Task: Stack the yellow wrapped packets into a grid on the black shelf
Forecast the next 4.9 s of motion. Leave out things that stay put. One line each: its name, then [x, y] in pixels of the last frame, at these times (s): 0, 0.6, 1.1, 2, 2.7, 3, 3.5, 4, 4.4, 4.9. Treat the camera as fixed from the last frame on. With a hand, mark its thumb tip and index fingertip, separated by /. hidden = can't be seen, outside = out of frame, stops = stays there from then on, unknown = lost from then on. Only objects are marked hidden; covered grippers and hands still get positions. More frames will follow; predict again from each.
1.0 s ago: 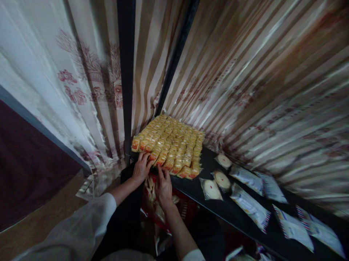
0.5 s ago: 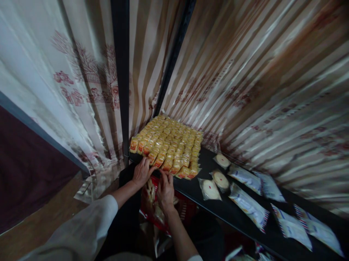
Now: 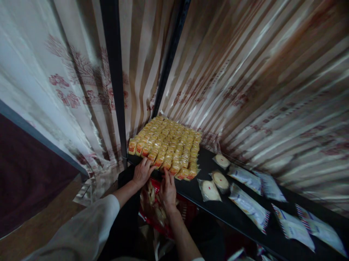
left hand: [154, 166]/[151, 165] [154, 166]/[153, 164] [155, 166]/[155, 165] [154, 166]/[155, 164] [155, 172]/[157, 167] [159, 178]/[162, 168] [160, 181]/[166, 170] [165, 190]/[172, 180] [180, 198]/[186, 188] [185, 201]/[189, 192]
right hand: [164, 181]/[164, 167] [163, 182]/[164, 168] [164, 154]/[163, 142] [147, 135]/[146, 130] [181, 149]/[176, 144] [193, 202]/[188, 193] [194, 204]/[189, 193] [183, 188]/[182, 177] [202, 185]/[200, 176] [199, 181]/[196, 172]

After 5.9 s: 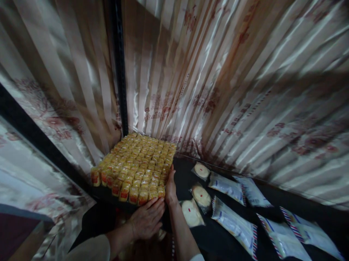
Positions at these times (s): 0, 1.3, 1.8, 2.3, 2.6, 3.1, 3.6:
left hand: [161, 225]/[165, 209] [161, 221]/[166, 206] [160, 223]/[166, 208] [158, 225]/[165, 216] [144, 243]/[151, 226] [124, 249]/[133, 227] outside/[125, 248]
right hand: [174, 172]/[171, 164] [176, 149]/[168, 147] [187, 160]/[182, 156] [201, 203]/[192, 191] [181, 235]/[176, 218] [138, 258]/[141, 237] outside

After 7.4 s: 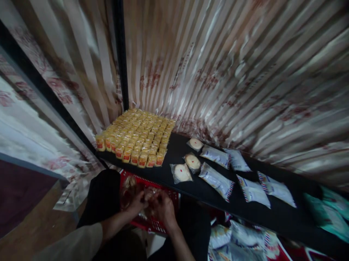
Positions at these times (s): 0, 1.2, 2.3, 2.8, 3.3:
round white wrapped cake with red label: [149, 197] [187, 134] [180, 130] stops
left hand: [146, 204]/[150, 196] [187, 140]/[187, 137] [182, 134]/[183, 137] [186, 143]/[189, 145] [190, 144]/[185, 142]
right hand: [157, 198]/[154, 199] [190, 138]/[191, 137] [189, 136]/[189, 135] [196, 145]/[193, 143] [205, 143]/[201, 140]

